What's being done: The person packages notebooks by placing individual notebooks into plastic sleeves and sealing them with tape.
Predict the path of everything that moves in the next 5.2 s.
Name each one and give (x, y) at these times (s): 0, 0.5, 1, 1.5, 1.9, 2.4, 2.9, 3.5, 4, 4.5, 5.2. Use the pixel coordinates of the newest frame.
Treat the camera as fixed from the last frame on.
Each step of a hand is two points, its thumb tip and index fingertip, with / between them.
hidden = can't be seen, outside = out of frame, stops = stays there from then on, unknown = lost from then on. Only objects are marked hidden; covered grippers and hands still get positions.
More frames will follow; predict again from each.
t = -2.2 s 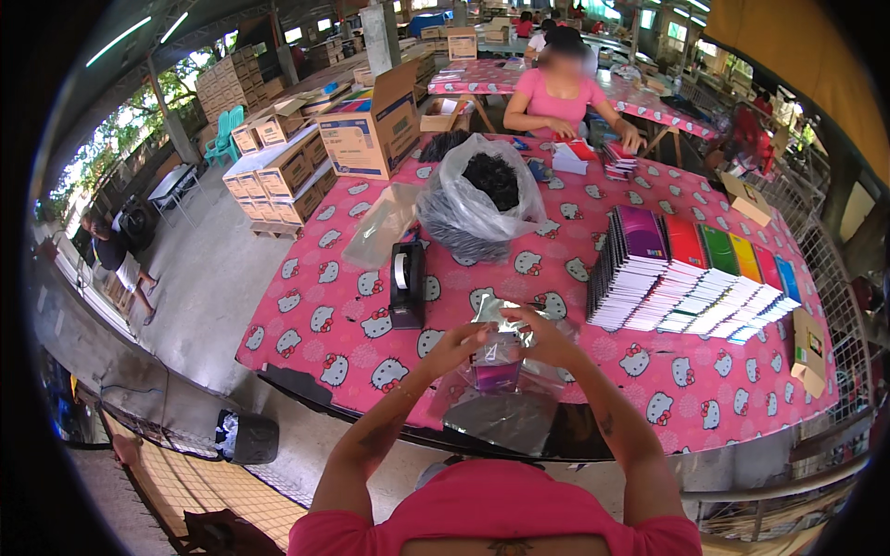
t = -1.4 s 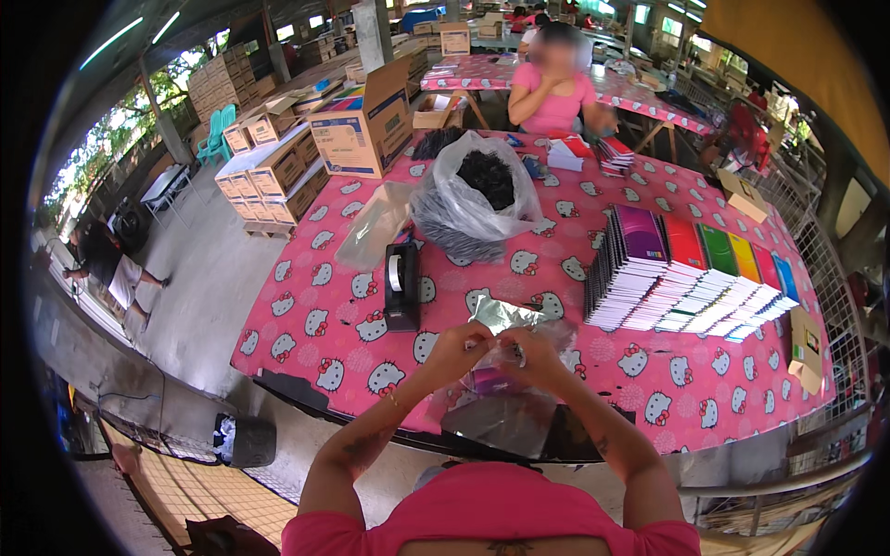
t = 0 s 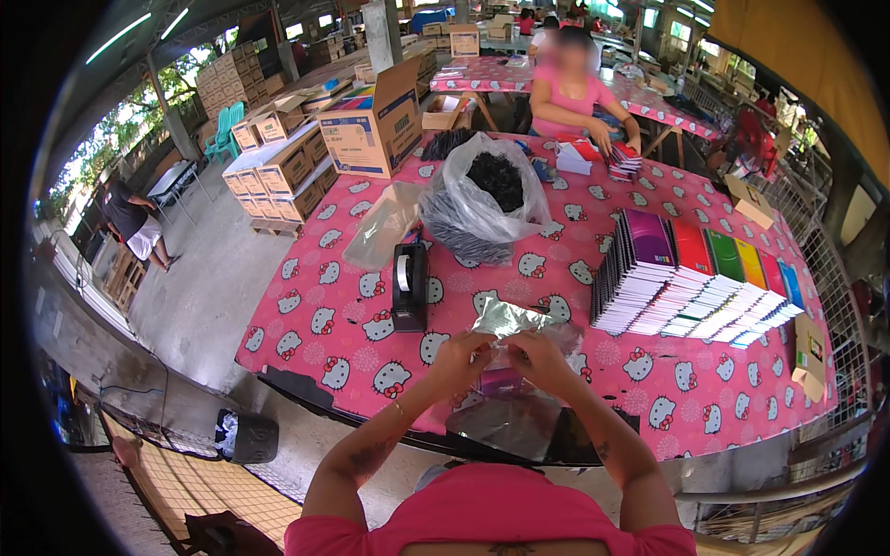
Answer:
plastic-wrapped bundle of notebooks with purple cover: (499, 371) (501, 364) (493, 367) (500, 365) (498, 358) (537, 348) (522, 366) (515, 384) (509, 377) (519, 372) (513, 367)
left hand: (489, 361)/(493, 339) (475, 332)/(461, 310) (390, 326)/(391, 325) (497, 340)/(494, 329) (499, 328)/(497, 324) (523, 369)/(501, 336) (444, 322)/(442, 304) (388, 323)/(386, 323) (495, 366)/(506, 357) (511, 367)/(515, 360) (507, 349)/(503, 326)
right hand: (509, 361)/(505, 345) (507, 350)/(515, 329) (498, 349)/(505, 329) (506, 348)/(515, 326) (506, 347)/(517, 327) (537, 376)/(523, 368) (528, 383)/(534, 350) (500, 393)/(506, 375) (493, 393)/(508, 374) (517, 410)/(517, 379) (528, 365)/(535, 341)

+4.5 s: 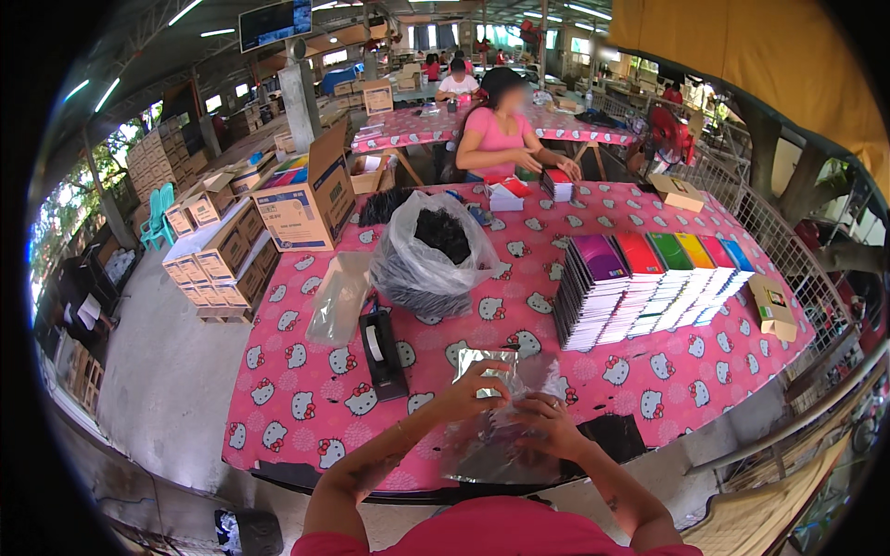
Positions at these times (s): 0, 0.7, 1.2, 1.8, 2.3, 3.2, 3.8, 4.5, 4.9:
left hand: (502, 408)/(505, 400) (492, 393)/(480, 372) (493, 403)/(492, 387) (500, 399)/(491, 371) (499, 404)/(501, 390) (502, 412)/(503, 403) (453, 385)/(438, 371) (372, 401)/(370, 401) (502, 394)/(494, 388)
right hand: (520, 445)/(512, 417) (517, 402)/(516, 378) (508, 401)/(504, 380) (506, 400)/(504, 386) (514, 428)/(502, 379) (511, 416)/(509, 401) (505, 401)/(512, 381) (515, 403)/(520, 384) (513, 401)/(519, 380)

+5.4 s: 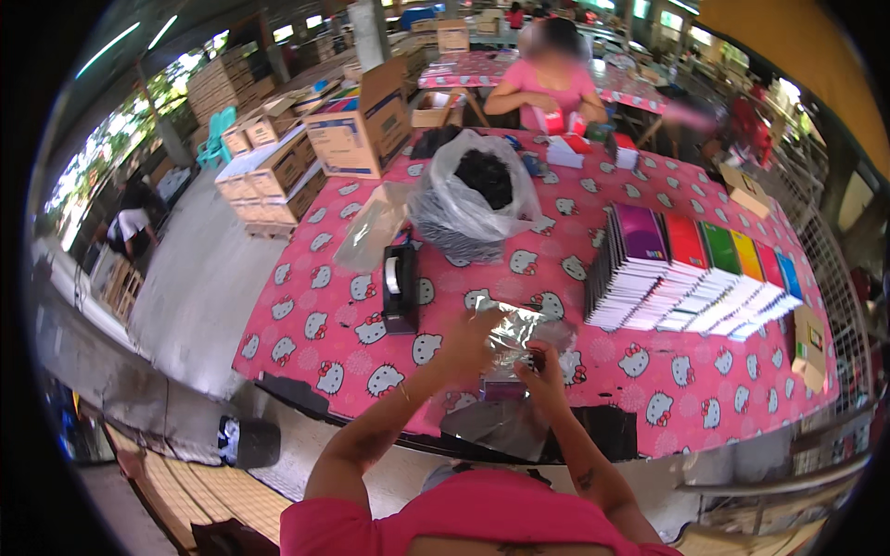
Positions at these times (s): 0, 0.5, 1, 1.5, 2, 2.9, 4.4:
plastic-wrapped bundle of notebooks with purple cover: (508, 371) (476, 366) (298, 286) (287, 270) stops
left hand: (513, 360)/(511, 332) (466, 390)/(448, 353) (287, 284)/(289, 298) (296, 255)/(285, 257) (741, 326)/(753, 295) (709, 372)/(705, 357) (701, 373)/(680, 370)
right hand: (518, 367)/(531, 343) (498, 384)/(514, 345) (522, 394)/(537, 377) (550, 388)/(561, 384) (776, 322)/(795, 297) (748, 299)/(755, 279) (717, 363)/(726, 342)

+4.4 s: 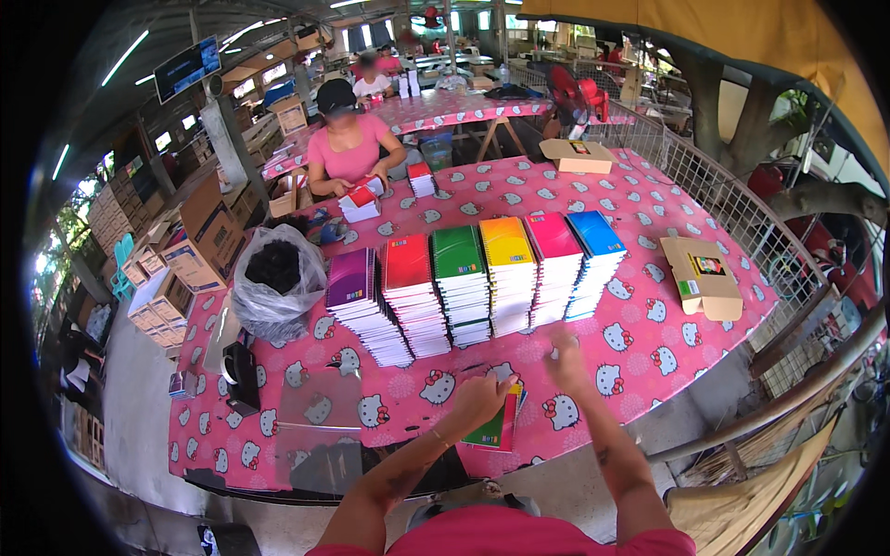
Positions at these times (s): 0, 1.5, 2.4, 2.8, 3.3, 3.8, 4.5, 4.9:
small stack of assorted-colour spiral notebooks: (494, 418) (489, 416) (458, 416) (306, 450) (294, 449) (295, 446) (307, 427) (302, 427)
left hand: (510, 378)/(491, 381) (362, 295)/(363, 278) (442, 431)/(435, 401) (340, 471)/(317, 437) (328, 466)/(313, 432) (328, 468)/(307, 424) (310, 409)/(308, 424) (302, 441)/(304, 442)
right hand: (546, 356)/(545, 332) (531, 402)/(533, 391) (473, 409)/(475, 405) (354, 437)/(366, 407) (314, 464)/(329, 427) (326, 466)/(332, 429) (353, 423)/(364, 408) (363, 457)/(366, 443)

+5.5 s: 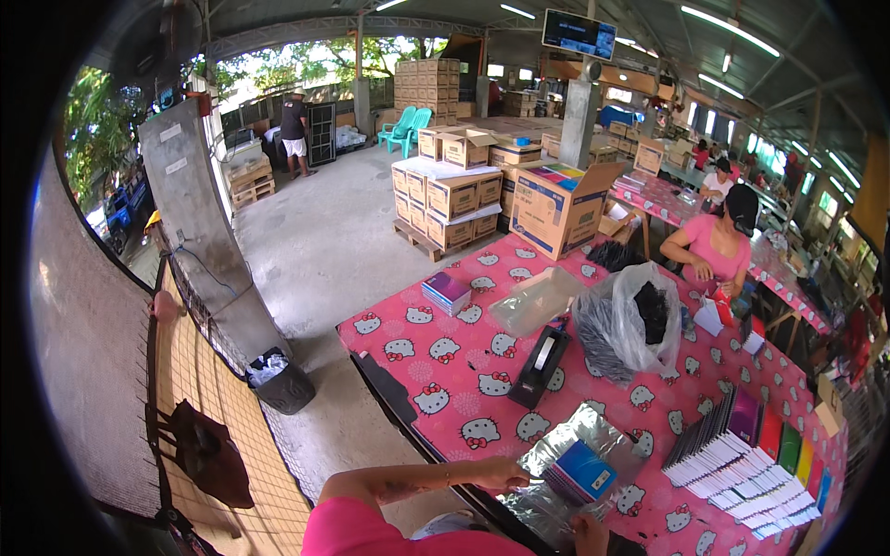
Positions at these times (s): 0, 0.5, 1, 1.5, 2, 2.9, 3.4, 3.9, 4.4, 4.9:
left hand: (519, 492)/(522, 488) (546, 454)/(550, 448) (544, 389)/(525, 361) (605, 450)/(604, 447) (604, 446)/(604, 442) (581, 472)/(589, 468) (576, 484)/(592, 473) (553, 459)/(561, 443) (526, 381)/(526, 384) (579, 476)/(566, 472)
right hand: (575, 524)/(577, 516) (594, 508)/(600, 497) (544, 493)/(563, 472) (549, 493)/(566, 473) (547, 490)/(563, 470) (545, 488)/(564, 472) (564, 488)/(597, 474) (577, 499)/(591, 482) (574, 498)/(588, 483) (572, 497)/(584, 488)

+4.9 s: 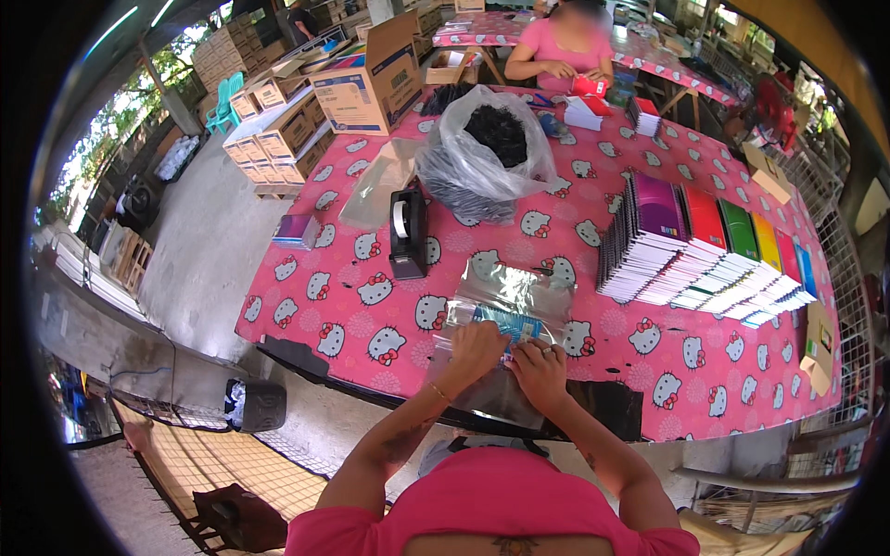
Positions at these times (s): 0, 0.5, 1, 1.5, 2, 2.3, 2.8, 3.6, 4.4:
clear plastic wrapping sheet: (503, 328) (502, 333) (502, 333) (502, 333) (511, 321) (509, 322) (521, 322) (511, 316) (515, 322)
left hand: (508, 338)/(493, 339) (456, 443)/(454, 438) (440, 435)/(432, 433) (486, 394)/(489, 382) (488, 352)/(486, 326) (503, 348)/(490, 302) (410, 250)/(407, 250) (478, 318)/(487, 305) (517, 300)/(511, 259)
right hand: (512, 364)/(518, 349) (519, 405)/(520, 395) (551, 443)/(551, 439) (554, 355)/(552, 340) (555, 308)/(539, 300) (518, 344)/(533, 301) (533, 373)/(549, 330) (478, 343)/(487, 315) (523, 340)/(521, 308)

